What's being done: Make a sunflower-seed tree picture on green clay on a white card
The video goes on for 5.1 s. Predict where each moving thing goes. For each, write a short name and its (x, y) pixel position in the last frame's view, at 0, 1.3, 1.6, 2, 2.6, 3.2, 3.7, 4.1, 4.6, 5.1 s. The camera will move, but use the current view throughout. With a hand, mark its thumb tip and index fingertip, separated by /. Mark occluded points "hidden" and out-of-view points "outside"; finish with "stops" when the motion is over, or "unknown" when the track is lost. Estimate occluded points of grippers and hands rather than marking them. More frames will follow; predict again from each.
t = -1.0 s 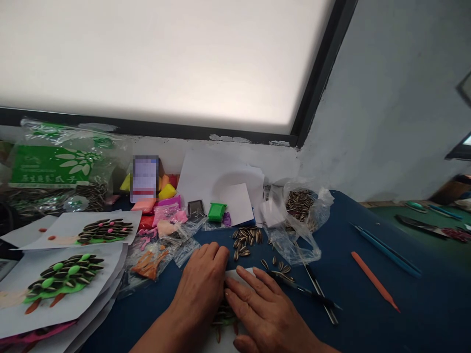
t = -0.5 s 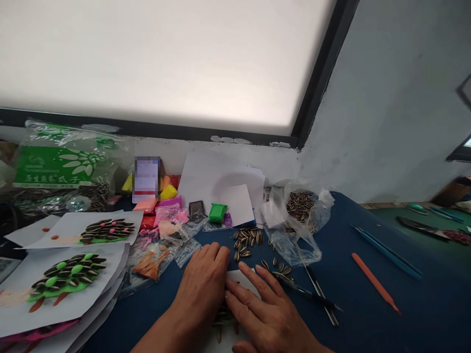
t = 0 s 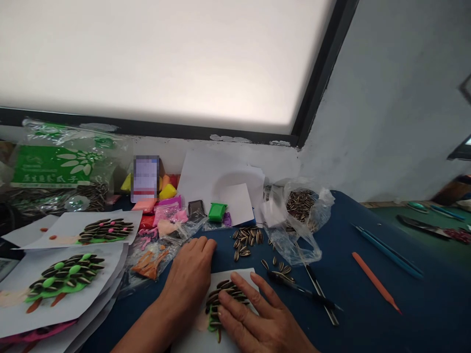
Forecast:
left hand: (203, 254)/(213, 256) (207, 253)/(215, 256) (206, 254)/(214, 257) (207, 253)/(214, 255) (208, 252)/(214, 257) (209, 252)/(214, 257) (208, 253)/(214, 258) (209, 252)/(215, 256) (215, 253)/(216, 260) (214, 254)/(216, 260)
right hand: outside/(218, 311) (254, 305)/(233, 284) (258, 299)/(237, 278) (248, 313)/(244, 313) (241, 299)/(227, 296) (239, 303)/(229, 303) (239, 302)/(229, 300) (248, 288)/(232, 286) (233, 305)/(219, 292) (230, 309)/(220, 295)

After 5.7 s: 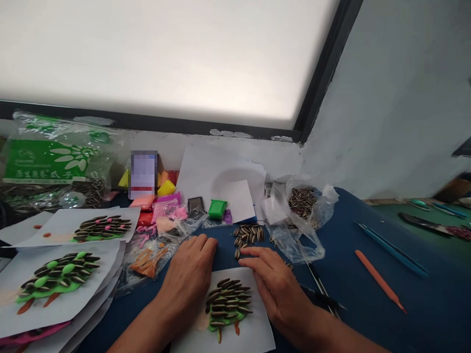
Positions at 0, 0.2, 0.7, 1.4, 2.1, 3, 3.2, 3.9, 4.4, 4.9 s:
pinch of striped sunflower seeds: hidden hidden hidden hidden hidden (282, 261) (286, 260) (251, 331) (244, 325) (244, 324)
right hand: (258, 271)/(239, 267) (260, 277)/(248, 280) (262, 271)/(248, 279) (257, 269)/(240, 269) (261, 255)/(249, 252) (287, 254)/(279, 261) (285, 257)/(287, 267) (256, 310)/(250, 320) (251, 309)/(247, 322) (250, 309)/(248, 324)

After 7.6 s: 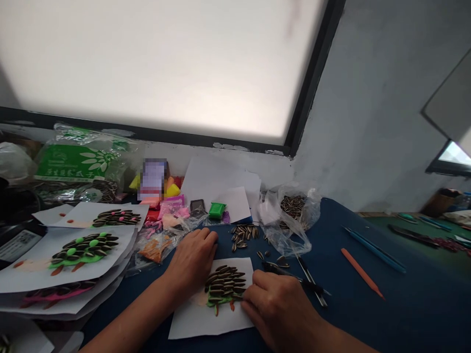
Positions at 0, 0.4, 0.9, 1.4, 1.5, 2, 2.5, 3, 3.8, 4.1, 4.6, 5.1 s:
left hand: (213, 242)/(215, 249) (213, 242)/(215, 249) (213, 242)/(215, 249) (214, 242)/(215, 249) (214, 242)/(215, 249) (214, 242)/(215, 248) (213, 242)/(215, 248) (211, 242)/(214, 250) (209, 238)/(217, 239) (210, 233)/(217, 234) (223, 258)/(225, 245) (241, 307)/(234, 258)
right hand: (248, 299)/(250, 309) (246, 298)/(246, 308) (245, 299)/(245, 309) (247, 297)/(249, 310) (247, 297)/(249, 312) (247, 300)/(249, 313) (244, 297)/(249, 309) (263, 275)/(266, 285) (262, 266)/(251, 270) (259, 263)/(250, 268) (251, 264)/(244, 265) (250, 268)/(235, 262)

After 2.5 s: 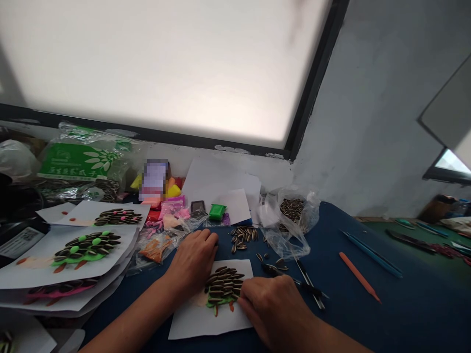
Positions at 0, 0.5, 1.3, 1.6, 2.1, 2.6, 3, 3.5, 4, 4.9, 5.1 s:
left hand: (213, 244)/(215, 250) (211, 244)/(214, 251) (209, 239)/(216, 240) (210, 234)/(217, 235) (223, 259)/(225, 247) (240, 309)/(234, 260) (243, 313)/(235, 265) (241, 316)/(236, 266) (243, 314)/(238, 261) (188, 239)/(210, 240) (199, 263)/(210, 257)
right hand: (243, 298)/(248, 311) (262, 277)/(265, 287) (261, 268)/(250, 272) (258, 265)/(249, 270) (250, 266)/(243, 266) (249, 270)/(235, 264) (246, 271)/(235, 269) (245, 273)/(234, 269) (246, 274)/(234, 265) (247, 266)/(234, 267) (243, 265)/(234, 273)

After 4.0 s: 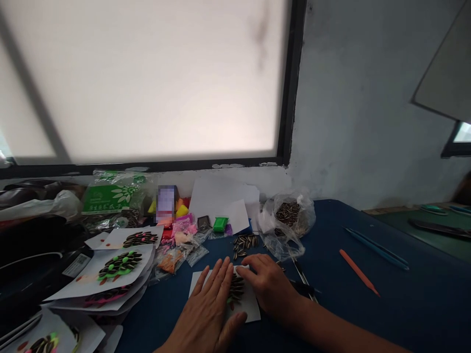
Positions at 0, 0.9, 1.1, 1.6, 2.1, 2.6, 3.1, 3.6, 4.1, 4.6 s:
left hand: (242, 312)/(237, 265) (191, 250)/(212, 250) (202, 270)/(213, 265) (203, 289)/(210, 296) (205, 290)/(208, 299) (211, 283)/(217, 288) (202, 287)/(211, 298) (205, 289)/(215, 297) stops
right hand: (246, 277)/(235, 269) (242, 269)/(232, 271) (239, 269)/(232, 276) (246, 275)/(233, 279) (238, 275)/(227, 280) (223, 277)/(216, 286) (227, 279)/(226, 289) (226, 283)/(229, 293) (228, 287)/(225, 296) (228, 290)/(226, 297)

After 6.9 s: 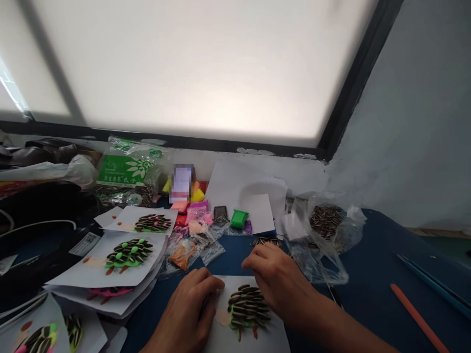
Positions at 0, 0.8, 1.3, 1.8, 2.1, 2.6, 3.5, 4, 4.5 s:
left hand: (212, 292)/(224, 292) (209, 286)/(220, 290) (209, 286)/(220, 292) (209, 287)/(220, 291) (210, 287)/(221, 292) (210, 287)/(220, 292) (208, 288)/(223, 283) (184, 269)/(206, 251) (222, 240)/(230, 230)
right hand: (255, 266)/(241, 271) (259, 256)/(249, 259) (256, 259)/(249, 261) (259, 258)/(249, 260) (262, 259)/(249, 261) stops

